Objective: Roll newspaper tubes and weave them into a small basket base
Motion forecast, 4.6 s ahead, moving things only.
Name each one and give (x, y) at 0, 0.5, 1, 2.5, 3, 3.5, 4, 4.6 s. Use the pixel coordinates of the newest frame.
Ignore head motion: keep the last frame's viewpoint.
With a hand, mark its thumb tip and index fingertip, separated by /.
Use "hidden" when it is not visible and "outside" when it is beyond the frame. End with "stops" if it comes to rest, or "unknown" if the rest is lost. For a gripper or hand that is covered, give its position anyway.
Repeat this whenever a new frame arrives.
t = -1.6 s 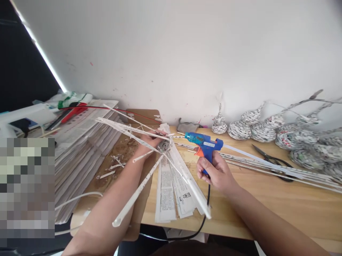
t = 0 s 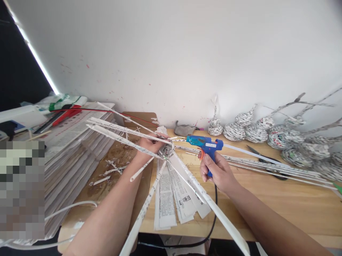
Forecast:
blue hot glue gun: (208, 145) (208, 145) (207, 146) (207, 146) (214, 141) (227, 136) (218, 140) (227, 129)
woven newspaper basket with long spokes: (166, 151) (166, 151) (167, 151) (168, 151) (175, 157) (175, 159) (173, 157) (169, 151)
left hand: (168, 140)/(168, 139) (168, 141)/(168, 139) (169, 141)/(168, 139) (169, 142)/(170, 140) (176, 148)/(178, 147) (177, 150)/(180, 148) (172, 147)/(176, 146) (170, 143)/(171, 141)
right hand: (204, 155)/(202, 160) (203, 155)/(202, 159) (203, 154)/(202, 160) (204, 154)/(203, 161) (210, 148)/(204, 150) (224, 138)/(215, 141) (214, 145)/(207, 146) (220, 134)/(211, 137)

